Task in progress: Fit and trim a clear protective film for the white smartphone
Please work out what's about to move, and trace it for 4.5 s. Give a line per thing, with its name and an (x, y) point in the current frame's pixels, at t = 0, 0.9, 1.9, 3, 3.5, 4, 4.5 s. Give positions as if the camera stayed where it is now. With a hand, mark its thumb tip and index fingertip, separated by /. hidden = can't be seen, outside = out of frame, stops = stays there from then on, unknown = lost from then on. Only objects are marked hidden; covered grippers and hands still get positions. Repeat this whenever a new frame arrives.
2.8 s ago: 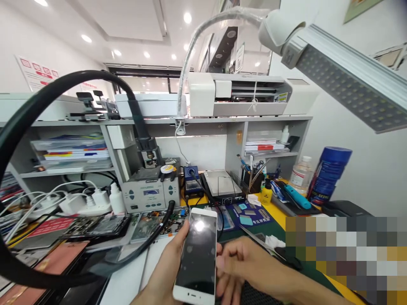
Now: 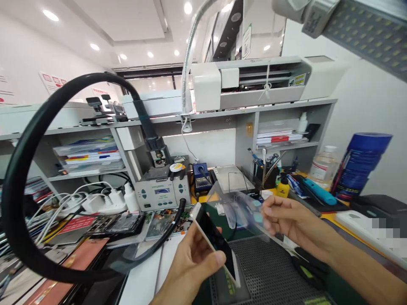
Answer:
white smartphone: (216, 244) (211, 229) (232, 277) (258, 300) stops
clear protective film: (237, 212) (233, 218) (245, 219) (249, 219) (238, 219) (233, 219) (234, 219)
clear plastic film sheet: (130, 257) (130, 257) (130, 257) (139, 235) (217, 220) (215, 221) (217, 223)
left hand: (222, 248)/(215, 222) (198, 219)/(227, 226) (224, 248)/(226, 247) (144, 227)/(150, 219) (220, 235)/(218, 228) (212, 234)/(209, 217) (208, 236)/(211, 219)
right hand: (260, 210)/(264, 210) (242, 234)/(245, 240) (251, 222)/(252, 227) (258, 230)/(255, 238) (249, 242)/(246, 249) (243, 245)/(242, 254) (242, 244)/(241, 252)

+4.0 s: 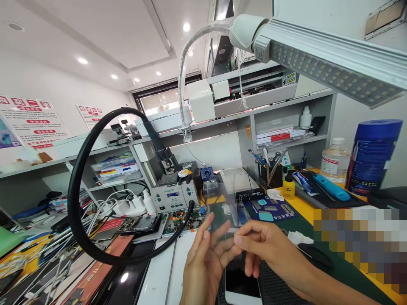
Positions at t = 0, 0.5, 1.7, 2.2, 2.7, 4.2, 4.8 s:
clear protective film: (227, 213) (228, 214) (227, 219) (230, 221) (240, 239) (236, 228) (238, 228)
clear plastic film sheet: (216, 218) (218, 219) (219, 222) (225, 223) (238, 241) (233, 230) (233, 232)
left hand: (210, 226)/(211, 214) (206, 228)/(212, 215) (207, 227)/(224, 222) (220, 235)/(228, 227) (228, 242)/(229, 239) (218, 234)/(226, 231) (218, 237)/(226, 231)
right hand: (233, 233)/(236, 243) (233, 234)/(236, 243) (233, 241)/(239, 248) (234, 242)/(244, 254) (253, 219)/(248, 227) (247, 249)/(229, 210) (246, 237)/(232, 212)

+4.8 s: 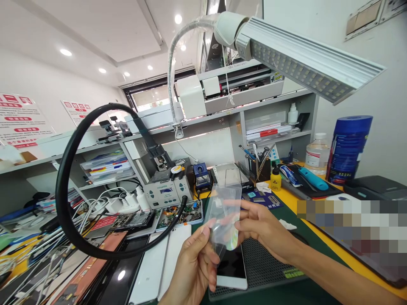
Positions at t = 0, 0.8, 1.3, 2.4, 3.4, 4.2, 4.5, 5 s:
clear protective film: (226, 218) (223, 217) (222, 218) (219, 224) stops
clear plastic film sheet: (221, 221) (213, 221) (199, 223) (216, 227) stops
left hand: (208, 227)/(216, 221) (200, 228)/(210, 221) (188, 227)/(197, 221) (207, 230)/(217, 228) (209, 234)/(218, 230) stops
right hand: (232, 225)/(221, 204) (232, 208)/(226, 202) (232, 208)/(227, 203) (228, 213)/(227, 214) (227, 215)/(230, 220) (228, 219)/(232, 223) stops

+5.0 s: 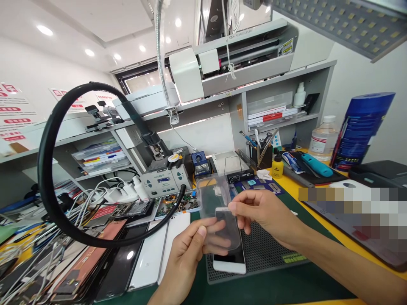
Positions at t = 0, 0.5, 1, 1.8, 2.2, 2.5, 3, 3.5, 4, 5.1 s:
clear protective film: (219, 213) (220, 212) (220, 213) (220, 212) (219, 213) (220, 214) (223, 214) (227, 194) (233, 175) (220, 209)
left hand: (205, 225)/(217, 221) (206, 225)/(218, 220) (206, 225)/(218, 221) (206, 226)/(218, 222) (206, 225)/(219, 221) (208, 224)/(220, 221) (210, 225)/(221, 220) (206, 222)/(212, 215) (199, 219)/(206, 213) (207, 207)/(211, 207)
right hand: (226, 207)/(230, 211) (227, 207)/(231, 211) (227, 207)/(231, 211) (228, 208)/(232, 212) (228, 205)/(232, 210) (228, 205)/(232, 211) (228, 204)/(230, 209) (236, 188)/(238, 196) (248, 174)/(248, 183) (228, 199)/(228, 202)

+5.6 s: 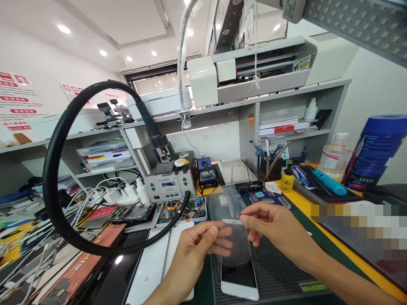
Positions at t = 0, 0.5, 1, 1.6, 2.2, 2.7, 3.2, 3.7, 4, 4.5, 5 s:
right hand: (238, 214)/(241, 220) (239, 217)/(244, 230) (238, 220)/(241, 231) (238, 221)/(247, 235) (239, 220)/(244, 231) (240, 222)/(238, 226) (239, 221)/(238, 226) (239, 221)/(238, 227) (239, 219)/(237, 226) (239, 220)/(238, 229) (239, 220)/(241, 230)

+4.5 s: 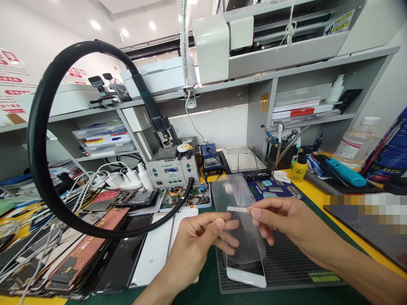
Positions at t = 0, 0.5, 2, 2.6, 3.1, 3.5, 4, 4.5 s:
right hand: (251, 210)/(248, 219) (251, 211)/(251, 220) (250, 217)/(256, 224) (250, 217)/(255, 222) (251, 217)/(255, 222) (252, 218)/(254, 221) (253, 216)/(252, 219) (253, 214)/(251, 218)

